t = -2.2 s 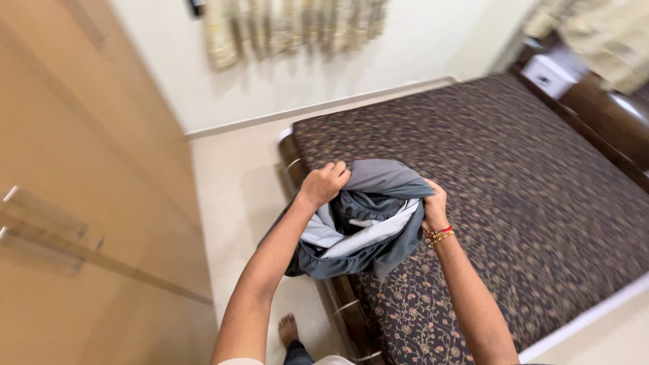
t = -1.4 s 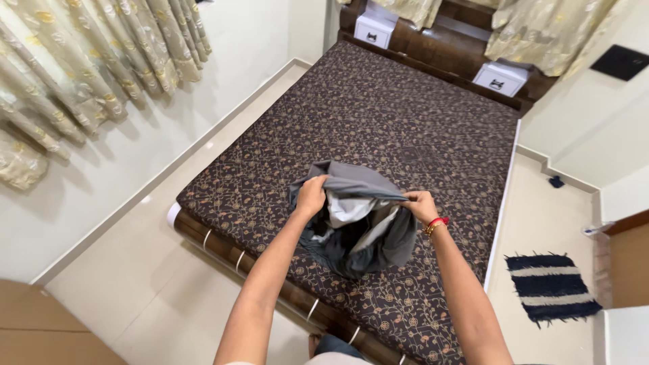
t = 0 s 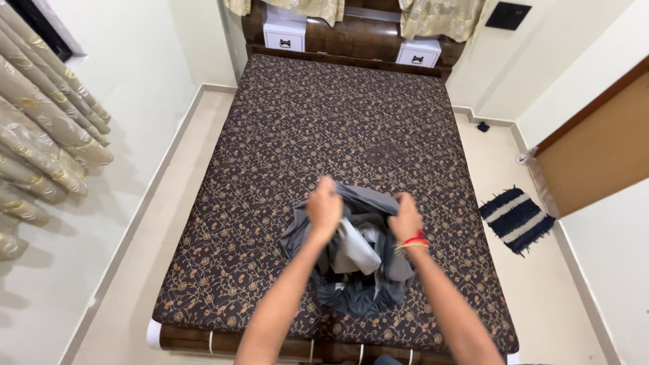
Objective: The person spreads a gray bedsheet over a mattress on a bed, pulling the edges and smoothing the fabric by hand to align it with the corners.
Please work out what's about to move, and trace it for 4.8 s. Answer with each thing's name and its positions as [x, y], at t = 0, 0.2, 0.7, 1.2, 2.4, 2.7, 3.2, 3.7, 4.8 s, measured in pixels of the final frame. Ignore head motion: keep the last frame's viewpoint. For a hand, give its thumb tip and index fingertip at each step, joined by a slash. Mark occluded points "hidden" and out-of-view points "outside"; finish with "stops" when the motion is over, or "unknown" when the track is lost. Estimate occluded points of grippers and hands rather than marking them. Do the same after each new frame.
gray fitted bedsheet: [357, 248] [353, 230] [363, 240] [370, 230] [372, 232] [365, 215] [378, 222] [369, 231] [362, 228]
left hand: [330, 196]/[332, 191] [260, 176]/[258, 167] [343, 203]/[341, 184] [337, 168]/[334, 164] [374, 180]/[369, 180] [298, 163]/[298, 166] [286, 187]/[282, 187] [396, 208]/[376, 198] [317, 187]/[314, 189]
right hand: [396, 215]/[398, 199] [447, 214]/[456, 206] [414, 187]/[419, 187] [429, 184]/[434, 172] [421, 195]/[425, 184] [445, 203]/[448, 193] [488, 184]/[488, 178] [412, 194]/[415, 186] [450, 207]/[450, 199]

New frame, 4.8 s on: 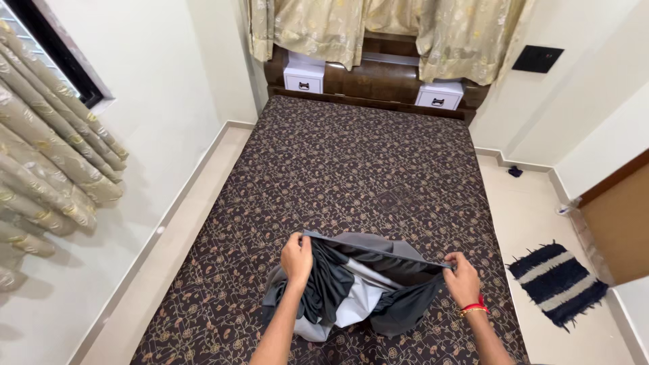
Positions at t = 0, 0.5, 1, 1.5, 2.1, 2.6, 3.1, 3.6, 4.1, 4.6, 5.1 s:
left hand: [305, 235]/[303, 236] [343, 249]/[337, 255] [350, 243]/[345, 238] [329, 235]/[324, 232] [284, 231]/[279, 224] [313, 237]/[309, 234] [317, 228]/[314, 231] [357, 267]/[353, 261] [272, 257]/[267, 254] [317, 278]/[323, 259] [354, 267]/[352, 259]
right hand: [447, 267]/[449, 258] [390, 278]/[394, 266] [385, 247]/[386, 249] [436, 244]/[441, 237] [453, 261]/[463, 253] [430, 253]/[422, 248] [443, 256]/[439, 256] [368, 273]/[373, 258] [453, 273]/[457, 268] [436, 274]/[432, 266] [394, 286]/[400, 263]

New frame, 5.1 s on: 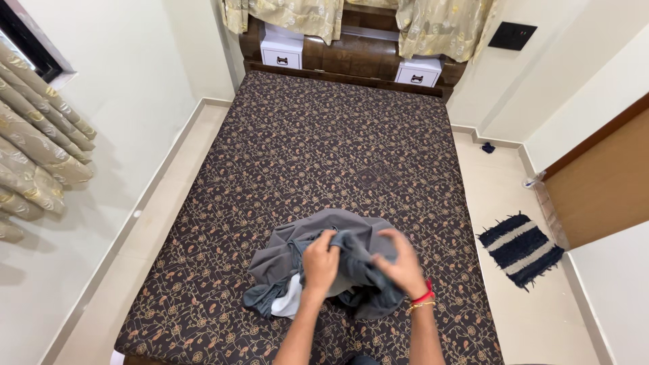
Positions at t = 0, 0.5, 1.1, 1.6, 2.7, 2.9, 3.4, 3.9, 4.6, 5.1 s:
gray fitted bedsheet: [333, 261] [335, 262] [335, 265] [331, 266] [325, 252] [327, 251] [306, 233] [314, 255] [307, 247] [305, 254]
left hand: [337, 241]/[335, 233] [307, 244]/[297, 240] [301, 234]/[334, 225] [303, 241]/[299, 249] [353, 205]/[353, 213] [333, 188]/[336, 200] [192, 175]/[202, 183] [348, 241]/[328, 212] [185, 219]/[187, 212] [353, 241]/[346, 220]
right hand: [376, 257]/[382, 235] [415, 245]/[415, 242] [361, 279]/[375, 253] [380, 243]/[380, 241] [348, 245]/[366, 229] [373, 227]/[374, 222] [446, 209]/[452, 205] [364, 227]/[369, 223] [451, 223]/[460, 207] [361, 230]/[360, 213]

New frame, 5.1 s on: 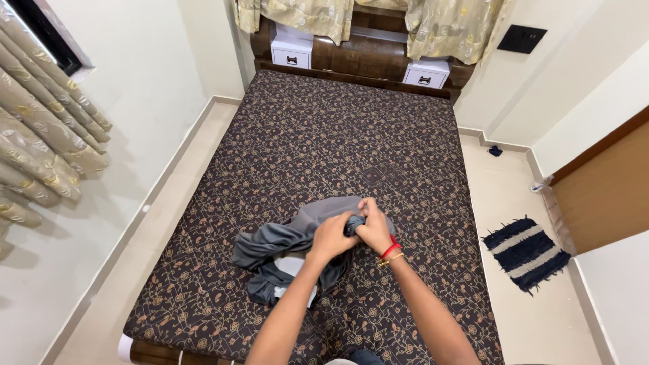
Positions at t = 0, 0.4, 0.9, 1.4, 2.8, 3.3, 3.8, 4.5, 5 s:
gray fitted bedsheet: [307, 245] [312, 230] [310, 240] [315, 248] [316, 244] [318, 253] [320, 245] [304, 238] [311, 239]
left hand: [355, 234]/[348, 213] [289, 194]/[291, 187] [155, 218]/[155, 215] [275, 217]/[265, 192] [170, 217]/[171, 217] [320, 226]/[318, 195] [283, 182]/[283, 175] [134, 205]/[132, 200] [190, 226]/[189, 224]
right hand: [363, 224]/[362, 208] [398, 220]/[401, 200] [462, 189]/[464, 180] [402, 203]/[404, 199] [473, 214]/[475, 210] [395, 204]/[395, 194] [418, 218]/[421, 204] [477, 195]/[486, 195] [447, 223]/[447, 223]

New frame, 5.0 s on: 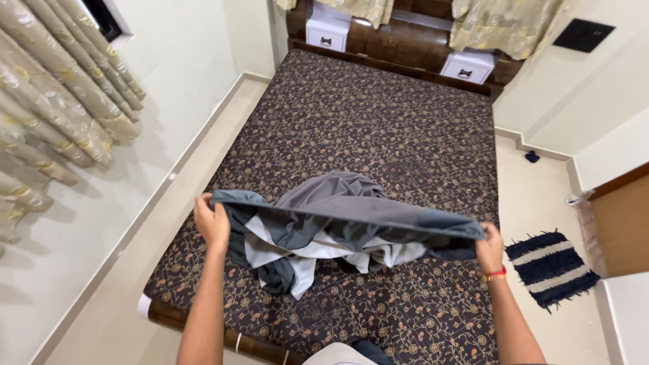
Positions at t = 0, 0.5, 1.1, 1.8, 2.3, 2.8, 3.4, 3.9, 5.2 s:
gray fitted bedsheet: [330, 225] [323, 243] [326, 235] [322, 233] [331, 236] [328, 240] [340, 232] [322, 228] [322, 234]
left hand: [215, 200]/[214, 198] [296, 214]/[304, 204] [299, 221]/[297, 210] [337, 224]/[336, 214] [292, 233]/[297, 224] [315, 223]/[312, 218] [242, 240]/[248, 228] [236, 225]/[238, 217] [293, 210]/[292, 210]
right hand: [473, 224]/[473, 224] [376, 256]/[385, 239] [399, 229]/[394, 226] [374, 248]/[379, 230] [435, 223]/[432, 223] [410, 246]/[417, 224] [460, 229]/[453, 230] [410, 225]/[414, 228] [389, 245]/[394, 242]

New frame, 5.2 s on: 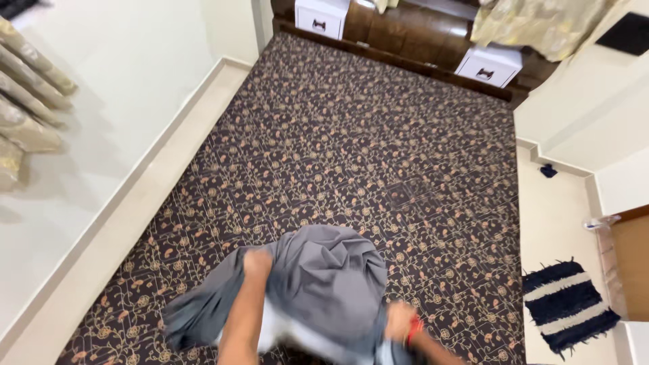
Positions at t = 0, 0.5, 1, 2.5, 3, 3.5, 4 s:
gray fitted bedsheet: [304, 294] [370, 146] [373, 217] [346, 253] [315, 288] [301, 315] [281, 347]
left hand: [267, 257]/[267, 255] [212, 174]/[209, 148] [222, 273]/[230, 260] [143, 331]/[148, 321] outside outside outside
right hand: [392, 319]/[398, 313] [495, 256]/[510, 237] [473, 362]/[482, 341] outside outside outside outside

